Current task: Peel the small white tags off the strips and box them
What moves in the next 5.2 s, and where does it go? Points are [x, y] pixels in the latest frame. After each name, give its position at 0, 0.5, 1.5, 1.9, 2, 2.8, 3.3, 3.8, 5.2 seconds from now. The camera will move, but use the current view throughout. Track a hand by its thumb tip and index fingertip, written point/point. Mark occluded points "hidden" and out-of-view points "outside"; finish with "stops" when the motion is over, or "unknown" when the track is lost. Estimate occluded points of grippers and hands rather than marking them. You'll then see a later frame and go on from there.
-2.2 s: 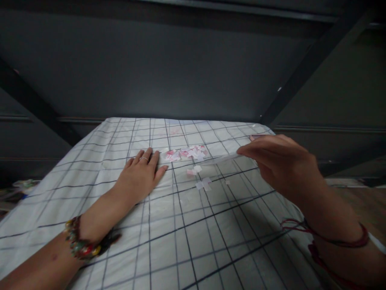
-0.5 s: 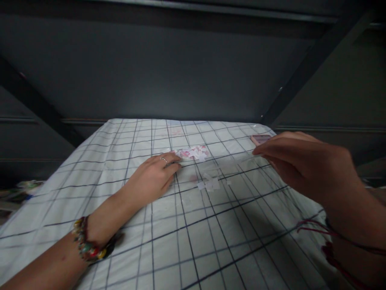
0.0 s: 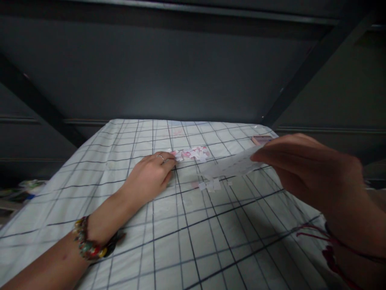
translucent white plastic strip: [234, 165] [224, 162] [216, 170] [219, 158] [220, 160] [228, 158] [237, 157] [236, 155] [235, 167]
left hand: [169, 168]/[176, 166] [165, 164]/[172, 159] [166, 165]/[171, 160] [172, 170]/[180, 165] [173, 171]/[181, 167] stops
right hand: [270, 155]/[249, 165] [259, 154]/[241, 162] [252, 163]/[227, 175] [261, 151]/[241, 157] [263, 152]/[242, 158] [265, 151]/[242, 156] [271, 150]/[249, 153] [265, 150]/[246, 154] [273, 154]/[248, 162]

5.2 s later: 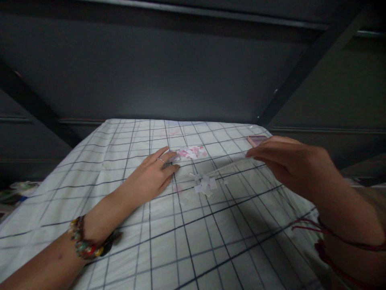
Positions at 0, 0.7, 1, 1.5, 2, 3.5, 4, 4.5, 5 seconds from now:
translucent white plastic strip: [230, 166] [223, 169] [236, 162] [225, 159] [219, 159] [227, 164] [235, 174] [242, 152] [229, 153]
right hand: [267, 153]/[243, 161] [256, 157]/[238, 170] [269, 151]/[250, 156] [260, 152]/[241, 156] [255, 153]/[234, 157] [263, 156]/[243, 166] [265, 164]/[244, 173] [267, 148]/[251, 150] [261, 152]/[241, 154]

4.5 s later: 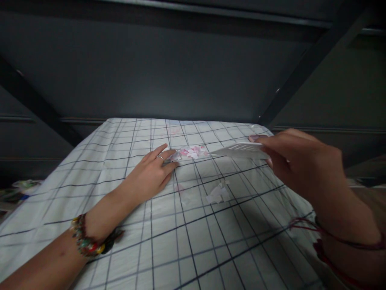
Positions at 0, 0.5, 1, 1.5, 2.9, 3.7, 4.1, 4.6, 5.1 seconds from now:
translucent white plastic strip: [242, 151] [230, 152] [219, 165] [218, 170] [207, 146] [235, 152] [239, 154] [229, 162] [225, 159]
left hand: [171, 170]/[178, 165] [171, 171]/[178, 166] [171, 171]/[178, 165] [170, 170]/[178, 163] [168, 169]/[155, 153] stops
right hand: [268, 147]/[251, 149] [262, 151]/[242, 153] [255, 156]/[236, 161] [254, 163]/[232, 171] [240, 147]/[219, 148] [259, 146]/[244, 150] [271, 150]/[253, 153] [265, 154]/[246, 159] [263, 154]/[241, 160]

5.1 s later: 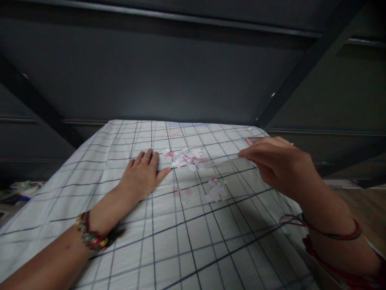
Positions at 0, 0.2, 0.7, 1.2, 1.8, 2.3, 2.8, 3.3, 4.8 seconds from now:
translucent white plastic strip: [223, 160] [223, 165] [230, 157] [229, 163] [226, 166] [229, 165] [222, 162] [223, 163] [226, 170]
right hand: [258, 155]/[238, 160] [259, 156]/[237, 164] [266, 152]/[245, 157] [265, 157]/[243, 162] [261, 156]/[241, 164] [266, 157]/[246, 165] [257, 155]/[237, 161] [241, 162]/[228, 171] [258, 158]/[240, 167]

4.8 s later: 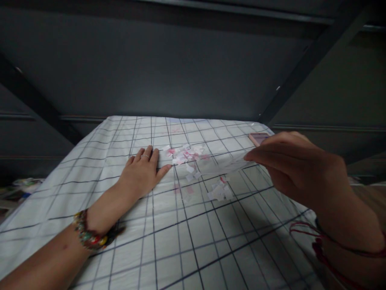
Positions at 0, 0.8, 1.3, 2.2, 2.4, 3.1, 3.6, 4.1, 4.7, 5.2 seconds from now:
translucent white plastic strip: [229, 166] [227, 166] [223, 161] [230, 165] [224, 163] [236, 159] [232, 153] [230, 154] [226, 153] [225, 155]
right hand: [264, 153]/[244, 163] [257, 158]/[238, 169] [258, 152]/[237, 164] [259, 156]/[239, 168] [257, 154]/[237, 165] [268, 151]/[246, 160] [271, 147]/[247, 151] [265, 147]/[243, 152] [261, 150]/[238, 154] [260, 152]/[237, 155]

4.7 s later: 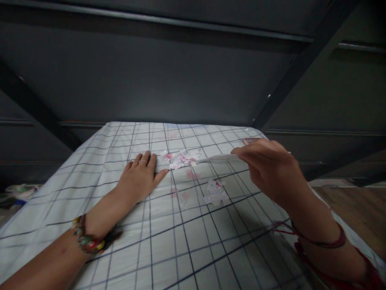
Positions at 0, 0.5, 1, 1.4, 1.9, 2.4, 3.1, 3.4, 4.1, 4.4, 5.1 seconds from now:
translucent white plastic strip: [220, 159] [219, 160] [239, 157] [244, 160] [220, 168] [214, 160] [216, 162] [215, 163] [238, 163] [239, 154] [213, 161]
left hand: [165, 171]/[154, 155] [166, 170]/[154, 155] [166, 170]/[154, 155] [165, 170]/[154, 155] [164, 171]/[154, 155] [165, 170]/[154, 155] [165, 170]/[154, 155] [170, 171]/[171, 157] [171, 173]/[173, 161] [172, 173]/[172, 160] [171, 171]/[170, 157]
right hand: [251, 156]/[230, 159] [250, 157]/[230, 160] [263, 151]/[245, 158] [273, 153]/[254, 157] [254, 158]/[233, 163] [245, 157]/[226, 161] [248, 157]/[229, 160] [250, 158]/[231, 163] [271, 154]/[255, 162] [270, 149]/[251, 153] [246, 160]/[225, 163]

